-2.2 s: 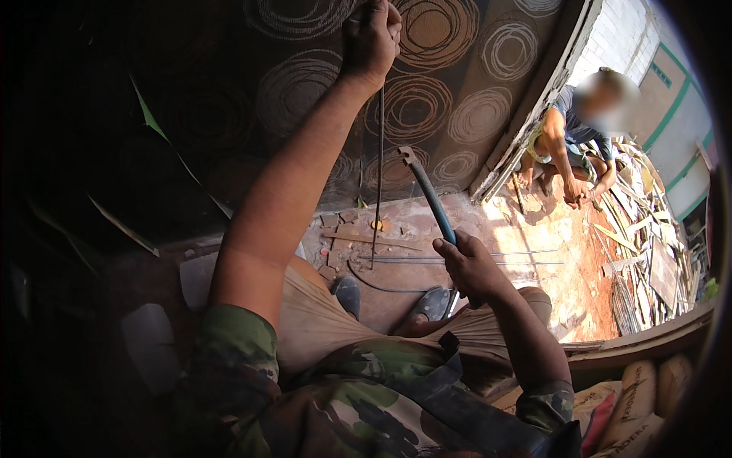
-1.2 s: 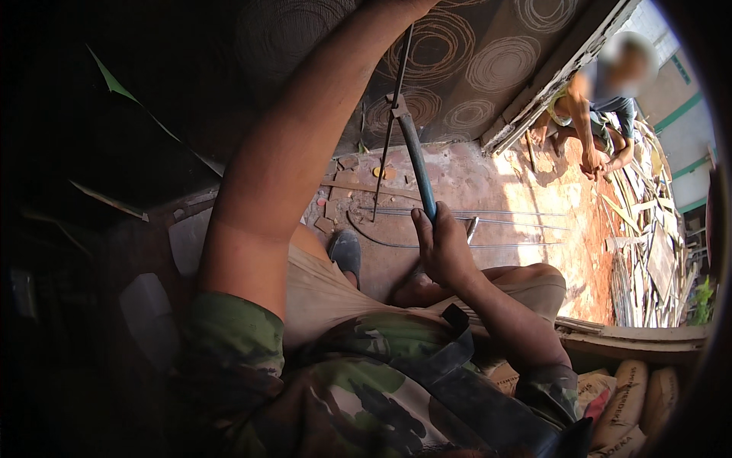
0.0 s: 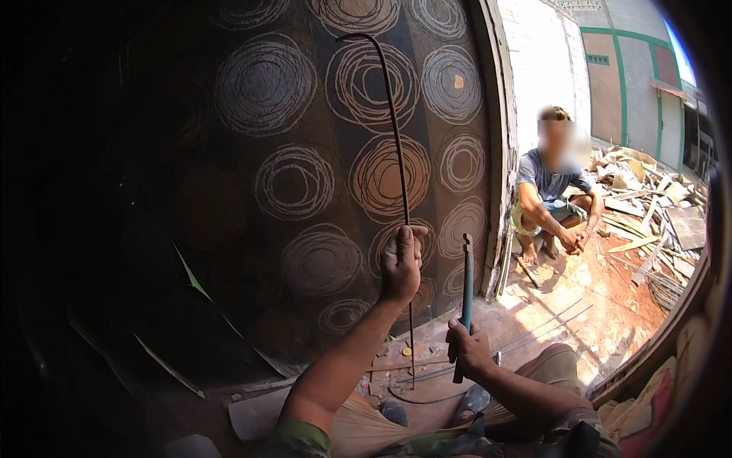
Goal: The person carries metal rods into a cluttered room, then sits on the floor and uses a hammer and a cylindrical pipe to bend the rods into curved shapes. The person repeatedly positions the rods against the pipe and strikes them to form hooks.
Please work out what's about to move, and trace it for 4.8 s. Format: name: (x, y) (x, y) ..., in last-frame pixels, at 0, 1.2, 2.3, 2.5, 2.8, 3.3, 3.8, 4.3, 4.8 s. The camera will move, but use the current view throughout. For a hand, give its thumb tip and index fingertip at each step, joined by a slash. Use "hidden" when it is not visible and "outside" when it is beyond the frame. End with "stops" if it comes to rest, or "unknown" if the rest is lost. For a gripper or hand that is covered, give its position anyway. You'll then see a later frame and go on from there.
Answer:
thin metal rod with hooked end: (406, 212) (525, 315) (472, 315) stops
thin metal rod with curved end: (452, 396) (452, 396) (452, 396) (452, 396) (529, 336) (519, 303) (494, 264) (472, 210) (414, 178)
blue-handled rebar bending tool: (467, 303) (555, 345) (493, 383) (492, 385) (496, 383) (538, 391) (534, 243) (487, 154) (499, 110)
short silver metal pipe: (492, 366) (492, 366) (496, 362) (498, 365) (503, 362) (535, 371) hidden hidden hidden
left hand: (407, 239)/(424, 244) (425, 374)/(414, 378) (409, 409)/(406, 402) (403, 408)/(401, 402) (398, 404)/(396, 399) (408, 368)/(406, 364) (466, 246)/(459, 235) (436, 140)/(418, 123) (399, 116)/(422, 131)
right hand: (453, 320)/(455, 329) (556, 336)/(550, 339) (483, 404)/(493, 404) (486, 402)/(494, 403) (492, 402)/(498, 401) (531, 402)/(535, 406) (534, 276)/(531, 271) (466, 181)/(473, 186) (487, 152)/(495, 160)

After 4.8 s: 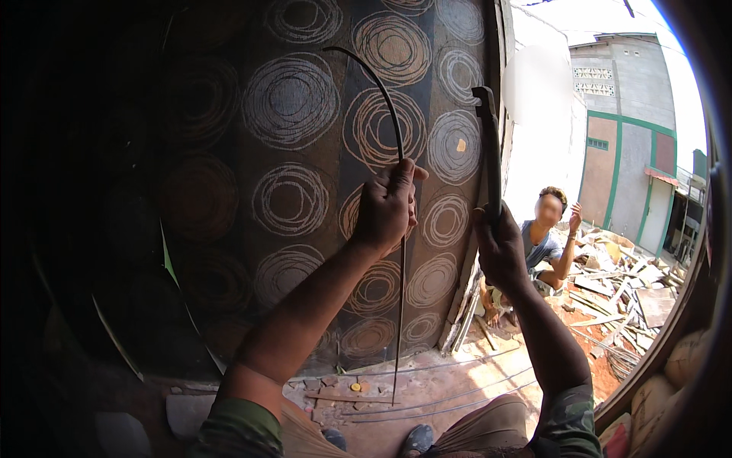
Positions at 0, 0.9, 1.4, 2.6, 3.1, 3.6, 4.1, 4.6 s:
thin metal rod with curved end: (404, 223) (437, 241) (431, 235) (429, 244) stops
blue-handled rebar bending tool: (493, 177) (506, 151) (498, 150) (490, 163) (484, 188) (481, 189) (485, 197) (480, 204)
left hand: (407, 165)/(423, 182) (445, 224)/(452, 243) (430, 218)/(440, 234) (411, 241)/(407, 274) (410, 244)/(409, 273) (409, 244)/(405, 278) (406, 244)/(401, 286) (406, 245)/(403, 287)
right hand: (474, 212)/(479, 220) (529, 169)/(548, 173) (541, 163)/(540, 180) (525, 193)/(539, 212) (521, 218)/(537, 231) (517, 224)/(530, 243) (515, 232)/(530, 265) (507, 243)/(511, 274)

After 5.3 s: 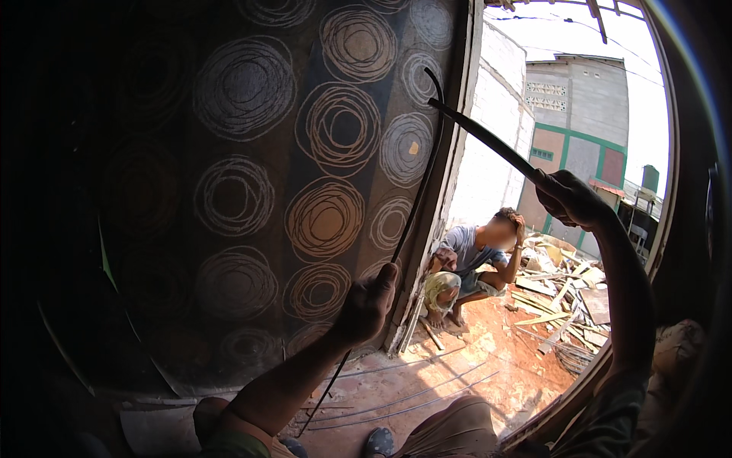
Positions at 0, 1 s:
blue-handled rebar bending tool: (503, 150) (489, 175)
right hand: (538, 172)/(558, 205) (507, 212)/(508, 242)

